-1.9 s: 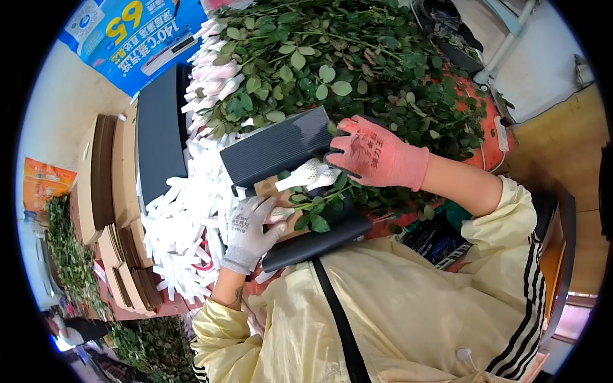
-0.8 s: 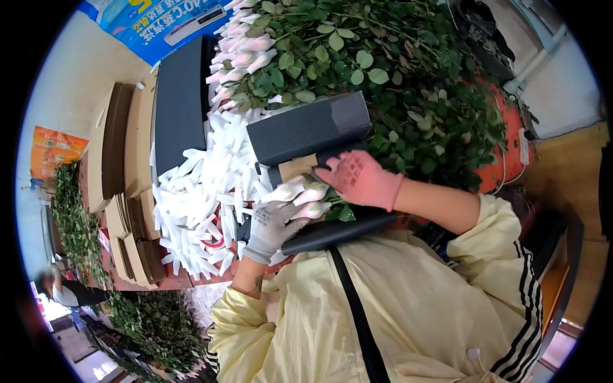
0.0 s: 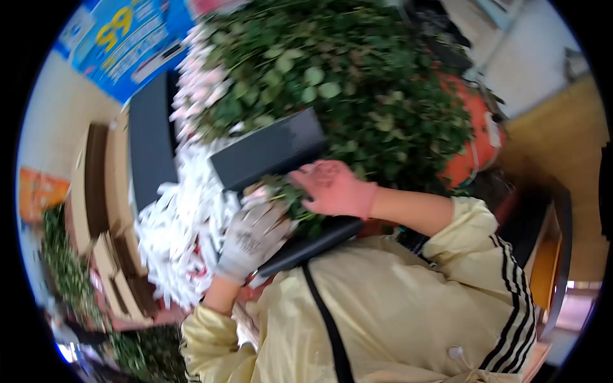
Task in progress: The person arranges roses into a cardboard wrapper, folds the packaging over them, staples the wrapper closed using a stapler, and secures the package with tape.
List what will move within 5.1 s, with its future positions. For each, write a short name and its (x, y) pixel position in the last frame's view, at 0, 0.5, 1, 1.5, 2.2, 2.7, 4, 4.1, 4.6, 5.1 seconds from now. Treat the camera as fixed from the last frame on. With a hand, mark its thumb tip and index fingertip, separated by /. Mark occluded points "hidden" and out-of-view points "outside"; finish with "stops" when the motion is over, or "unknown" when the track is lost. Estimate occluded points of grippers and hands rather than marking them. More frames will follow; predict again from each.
pink rose with leafy stem: hidden (361, 40) (570, 98) (269, 180) stops
white mesh bud sleeve: hidden (324, 25) (280, 125) (260, 183) (258, 188) stops
left hand: (282, 240)/(286, 223) (287, 237)/(287, 210) (279, 229)/(277, 201) (276, 226)/(268, 204) (249, 218)/(249, 219) (259, 220)/(253, 228) (247, 218)/(251, 208) (248, 216)/(251, 208) (272, 224)/(269, 215) (271, 225)/(271, 217)
right hand: (305, 201)/(297, 173) (421, 111)/(410, 88) unknown

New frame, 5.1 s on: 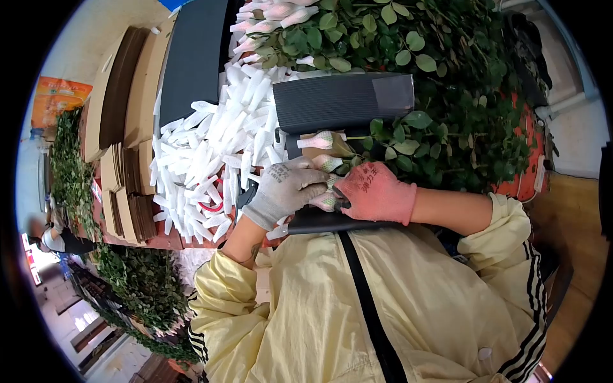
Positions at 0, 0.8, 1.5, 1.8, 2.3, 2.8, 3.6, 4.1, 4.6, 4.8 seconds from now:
white mesh bud sleeve: (331, 182) (325, 181) (325, 181) (325, 181) (325, 181) (325, 181) (316, 188) (283, 184) hidden hidden
left hand: (323, 190)/(324, 180) (298, 206)/(294, 198) (299, 181)/(296, 181) (305, 182)/(300, 181) (308, 188)/(301, 188) (333, 237)/(326, 209) (303, 197)/(302, 184) (265, 197)/(267, 186) (328, 223)/(320, 198) (342, 239)/(329, 207)
right hand: (346, 207)/(349, 191) (352, 208)/(348, 190) (354, 208)/(343, 186) (352, 209)/(346, 192) (345, 206)/(339, 188) (354, 197)/(346, 172) (350, 194)/(336, 180) (353, 191)/(341, 175) stops

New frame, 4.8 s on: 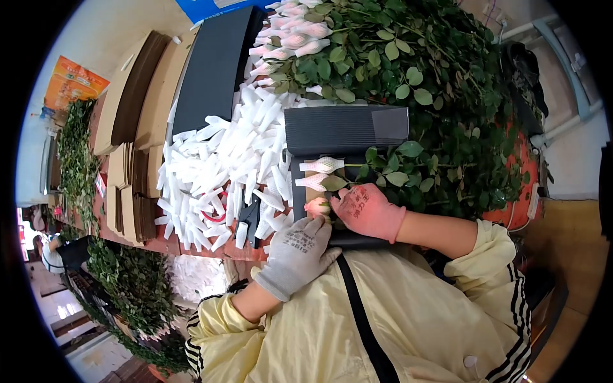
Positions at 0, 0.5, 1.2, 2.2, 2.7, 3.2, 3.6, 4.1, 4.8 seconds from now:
pink rose with leafy stem: (325, 182) (324, 181) (325, 189) (320, 189) (320, 192) stops
pink rose with leafy stem: (331, 166) (331, 166) (331, 166) (329, 164) (326, 175) (324, 176) (323, 175) (318, 170) hidden
white mesh bud sleeve: (322, 166) (322, 166) (322, 166) (319, 164) (316, 175) (316, 176) (311, 175) hidden hidden
left hand: (336, 253)/(326, 224) (338, 252)/(324, 217) (300, 195)/(301, 187) (337, 229)/(324, 198) (337, 230)/(323, 199) (299, 174)/(294, 178) (286, 171)/(290, 179) (318, 200)/(319, 173) (324, 202)/(323, 175)
right hand: (344, 212)/(339, 200) (345, 199)/(342, 180) (348, 198)/(338, 185) (344, 190)/(341, 169) (343, 186)/(337, 166) (346, 186)/(336, 169) (345, 180)/(336, 165) (343, 184)/(335, 169) outside

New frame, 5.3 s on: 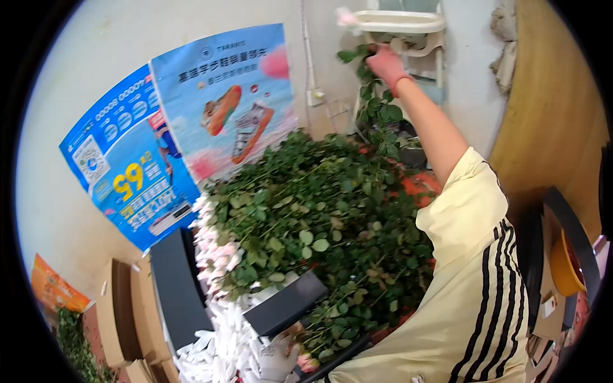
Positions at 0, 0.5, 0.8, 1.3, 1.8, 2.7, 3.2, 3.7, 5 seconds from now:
pink rose with leafy stem: (367, 62) (356, 84) (271, 175) hidden hidden hidden hidden hidden hidden
pink rose with leafy stem: hidden hidden hidden (252, 240) (325, 79) hidden hidden hidden hidden
pink rose with leafy stem: hidden hidden hidden hidden hidden (229, 220) (302, 85) (272, 245) (303, 286)
left hand: (299, 347)/(291, 336) (298, 349)/(289, 335) (293, 341)/(281, 323) (285, 355)/(278, 341) (273, 347)/(267, 332) (270, 360)/(266, 346) (259, 365)/(254, 353) (270, 309)/(212, 276) (258, 340)/(224, 314)
right hand: (367, 58)/(367, 50) (377, 93)/(368, 75) (290, 163)/(275, 162) (266, 241)/(266, 239) (325, 89)/(327, 79) (238, 221)/(239, 220) (305, 75)/(304, 66) (292, 220)/(279, 203) (309, 295)/(292, 283)

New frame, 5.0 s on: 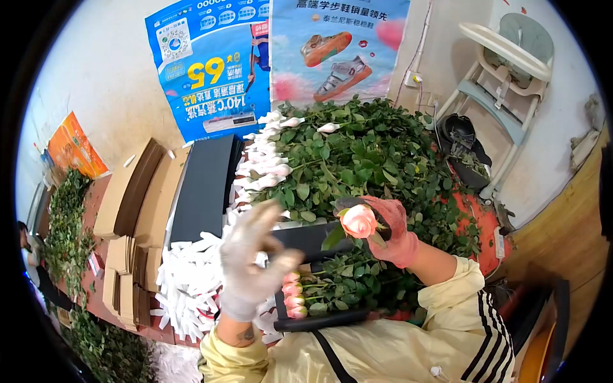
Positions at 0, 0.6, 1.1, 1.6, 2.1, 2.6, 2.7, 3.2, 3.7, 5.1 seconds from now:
pink rose with leafy stem: (361, 218) (357, 237) (375, 228) (573, 261) (463, 333) hidden hidden hidden hidden hidden
pink rose with leafy stem: hidden hidden hidden hidden hidden hidden hidden (299, 147) (494, 74) (331, 241)
white mesh bud sleeve: hidden hidden hidden hidden hidden hidden hidden (282, 146) (540, 67) (317, 254)
left hand: (293, 250)/(275, 207) (358, 252)/(354, 220) (364, 261)/(362, 220) (324, 279)/(314, 252) (308, 251)/(302, 225) (256, 259)/(244, 241) (251, 256)/(243, 243) (230, 281)/(230, 269) (277, 251)/(280, 230) (319, 269)/(319, 260)
right hand: (358, 232)/(356, 209) (355, 251)/(353, 216) (391, 207)/(393, 183) unknown

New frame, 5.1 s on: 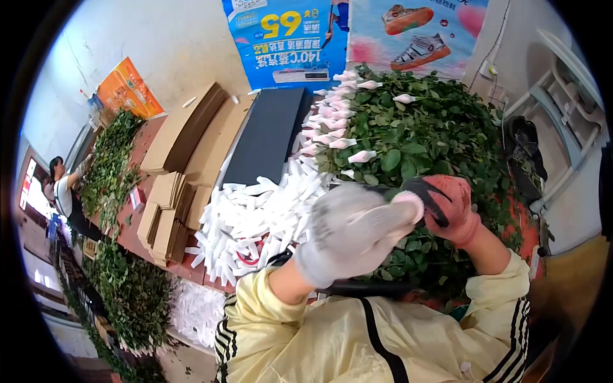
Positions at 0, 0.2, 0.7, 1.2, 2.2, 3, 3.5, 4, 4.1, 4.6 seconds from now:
pink rose with leafy stem: (410, 201) (416, 169) (436, 212) (453, 219) (344, 227) (351, 228) (351, 228) hidden hidden hidden
white mesh bud sleeve: (404, 208) (271, 264) hidden hidden hidden hidden hidden hidden hidden hidden
black corrugated cardboard wrapper: (364, 285) (364, 285) (364, 285) (364, 285) (364, 285) (364, 285) (380, 291) (376, 261) (376, 256) (372, 235)
left hand: (401, 225)/(407, 213) (279, 251)/(273, 229) (413, 240)/(419, 181) (438, 234)/(447, 197) (367, 268)/(352, 241) (332, 243)/(334, 231) (318, 300)/(317, 314) (333, 230)/(327, 213) (337, 227)/(334, 215) (329, 234)/(325, 231)
right hand: (425, 205)/(416, 186) (429, 194)/(431, 173) (437, 208)/(437, 190) (445, 205)/(458, 177) (365, 236)/(354, 227) (415, 260)/(419, 232) (394, 325)/(389, 304) (365, 257)/(359, 243) (366, 261)/(361, 247) (367, 260)/(364, 243)

